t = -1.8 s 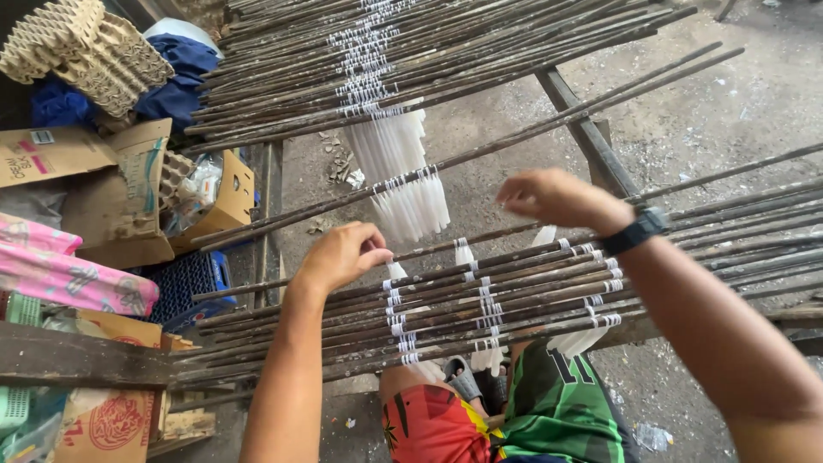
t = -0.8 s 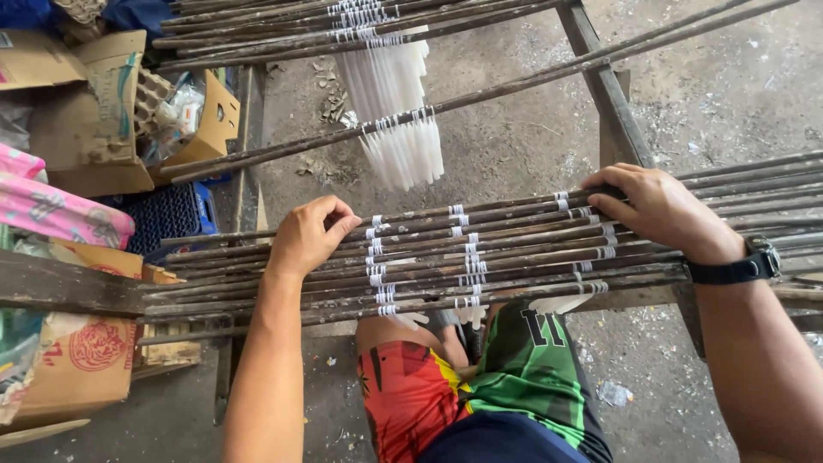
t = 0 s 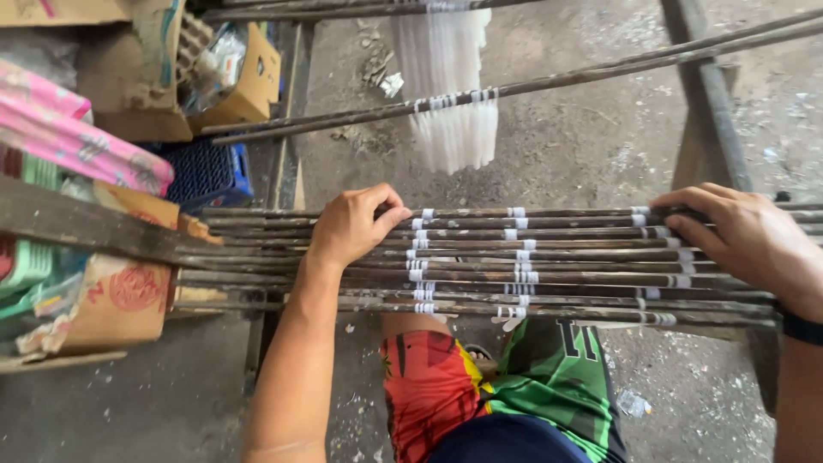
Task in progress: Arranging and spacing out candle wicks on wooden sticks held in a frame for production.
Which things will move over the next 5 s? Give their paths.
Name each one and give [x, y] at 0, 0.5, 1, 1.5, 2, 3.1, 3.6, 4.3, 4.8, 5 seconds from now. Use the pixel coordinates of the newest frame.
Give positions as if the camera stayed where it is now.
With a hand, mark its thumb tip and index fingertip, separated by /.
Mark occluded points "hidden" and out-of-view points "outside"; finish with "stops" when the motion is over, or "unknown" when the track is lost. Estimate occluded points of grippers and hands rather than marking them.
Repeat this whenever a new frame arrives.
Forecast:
wooden stick with hanging white candles: [527, 89] [527, 89] [552, 77] [552, 98] [547, 105] [540, 111] [536, 114] [540, 112] [553, 107] [558, 110]
wooden stick with hanging white candles: [522, 85] [522, 85] [547, 75] [546, 97] [548, 105] [558, 98] stops
left hand: [409, 214]/[396, 215] [415, 204]/[405, 198] [407, 122]/[402, 101] [427, 122]/[429, 103] [423, 123]/[412, 108] [421, 132]/[416, 123] stops
right hand: [671, 222]/[655, 206] [672, 221]/[657, 206] [670, 220]/[656, 206] [674, 221]/[659, 206] [671, 215]/[668, 183] [510, 122]/[502, 108] [493, 133]/[497, 118] [548, 117]/[542, 107] [541, 114]/[522, 106] [528, 111]/[522, 105]

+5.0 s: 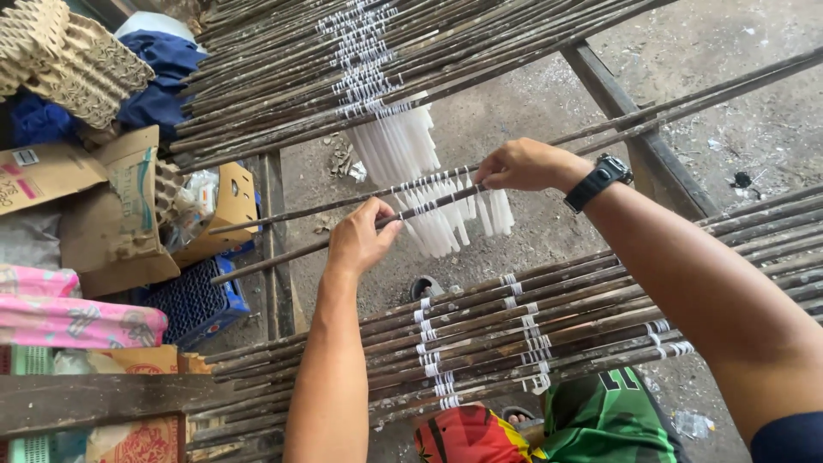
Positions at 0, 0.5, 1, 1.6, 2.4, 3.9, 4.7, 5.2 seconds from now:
wooden stick with hanging white candles: [512, 176] [512, 176] [524, 176] [527, 182] [514, 187] [496, 193] stops
right hand: [486, 187]/[479, 181] [468, 192]/[473, 186] [549, 168]/[549, 166] [589, 157]/[576, 157] [505, 178]/[499, 173] [440, 217]/[441, 208] [439, 222]/[440, 212] [447, 215]/[442, 207]

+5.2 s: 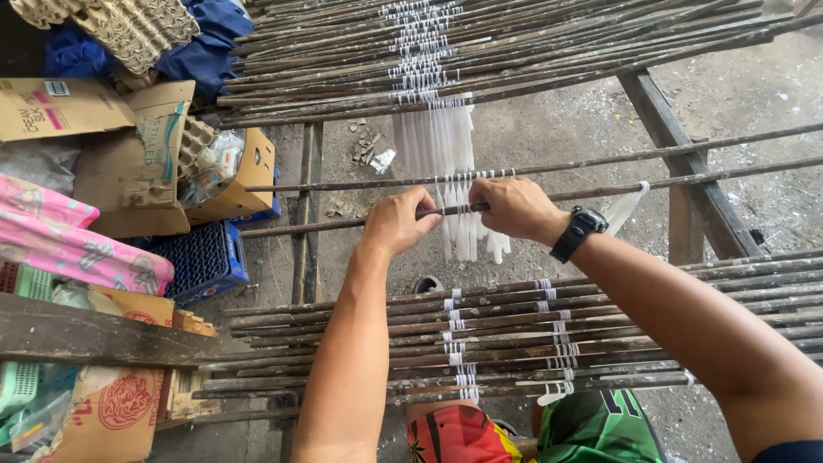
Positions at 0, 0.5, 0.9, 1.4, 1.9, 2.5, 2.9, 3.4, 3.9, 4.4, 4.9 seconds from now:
left hand: [437, 223]/[433, 217] [437, 223]/[433, 217] [438, 222]/[433, 216] [437, 222]/[432, 216] [437, 222]/[432, 216] [436, 222]/[432, 215] [461, 207]/[474, 198] [456, 197]/[471, 199] [449, 191]/[466, 196] [448, 187]/[465, 191] [450, 193]/[456, 194]
right hand: [487, 215]/[483, 207] [513, 214]/[508, 204] [491, 223]/[492, 210] [497, 215]/[497, 205] [479, 218]/[478, 210] [489, 217]/[467, 208] [513, 208]/[491, 196] [517, 207]/[497, 199] [514, 210]/[504, 207] [514, 210]/[506, 208] [515, 198]/[506, 203]

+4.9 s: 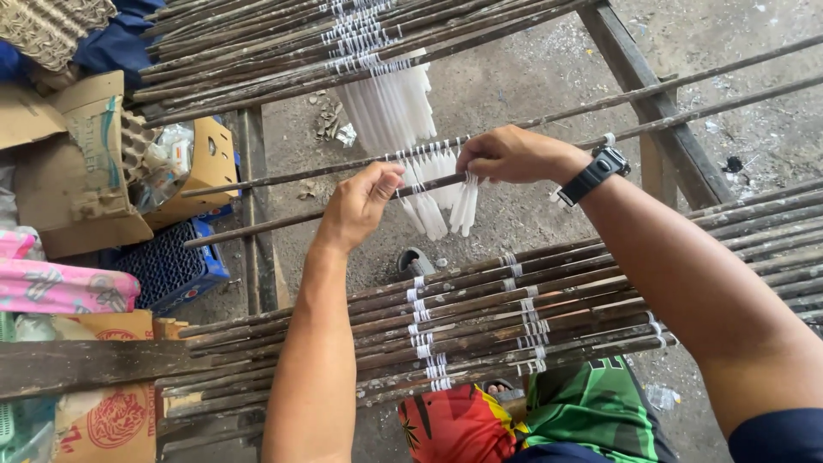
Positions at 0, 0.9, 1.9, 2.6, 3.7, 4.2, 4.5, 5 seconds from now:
wooden stick with hanging white candles: [499, 170] [495, 171] [502, 197] [501, 229] [505, 247] stops
wooden stick with hanging white candles: [499, 130] [499, 130] [499, 130] [499, 130] [517, 126] [511, 139] [508, 154] [503, 157]
left hand: [394, 175]/[405, 172] [411, 185]/[422, 181] [395, 195]/[406, 205] [409, 218]/[410, 228] [398, 194]/[380, 160] [392, 191]/[387, 168] [382, 189]/[381, 179] [378, 188]/[379, 183]
right hand: [470, 169]/[462, 174] [468, 169]/[465, 176] [475, 200]/[478, 202] [495, 218]/[481, 225] [610, 187]/[587, 176] [529, 152]/[519, 131] [473, 168]/[468, 164] [451, 183]/[450, 172]

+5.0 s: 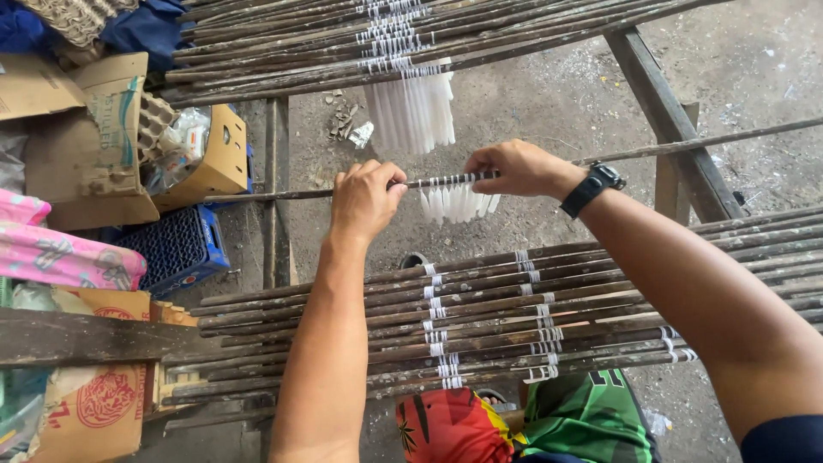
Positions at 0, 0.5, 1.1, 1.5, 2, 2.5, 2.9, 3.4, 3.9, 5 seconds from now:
wooden stick with hanging white candles: [525, 170] [526, 170] [526, 169] [528, 171] [529, 170] [526, 172] [542, 170] [543, 170] [550, 174] [526, 175]
right hand: [474, 189]/[473, 179] [475, 193]/[485, 179] [498, 186]/[499, 180] [550, 180]/[549, 173] [525, 187]/[534, 183] [528, 183]/[528, 180] [559, 165]/[551, 171] [555, 173]/[552, 171] [616, 170]/[616, 167] [460, 181]/[466, 190]

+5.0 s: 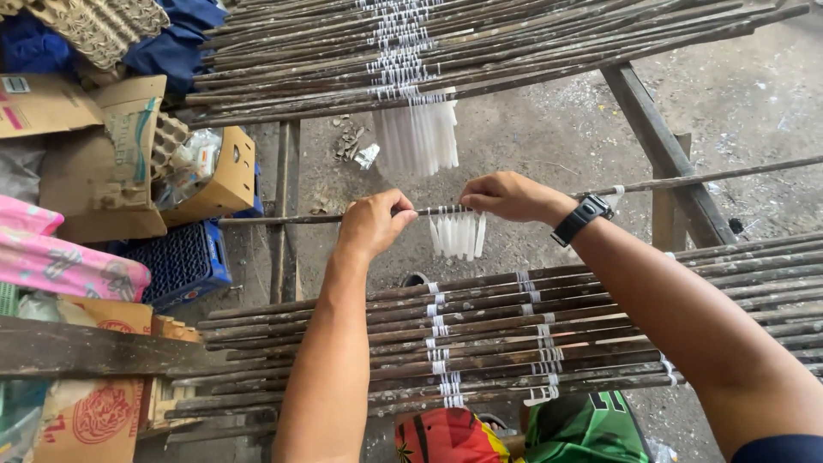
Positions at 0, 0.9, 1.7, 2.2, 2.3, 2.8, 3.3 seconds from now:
wooden stick with hanging white candles: [527, 199] [530, 201] [528, 202] [530, 200] [532, 199] [532, 209] [535, 220]
left hand: [413, 218]/[411, 214] [414, 219]/[412, 216] [415, 219]/[412, 216] [417, 219]/[414, 216] [417, 220]/[415, 217] [416, 224]/[415, 222] [469, 234]/[470, 226]
right hand: [463, 204]/[470, 213] [461, 211]/[466, 214] [460, 212]/[473, 216] [478, 209]/[481, 209] [482, 209]/[486, 211] [509, 214]/[509, 215] [512, 227]/[514, 229]

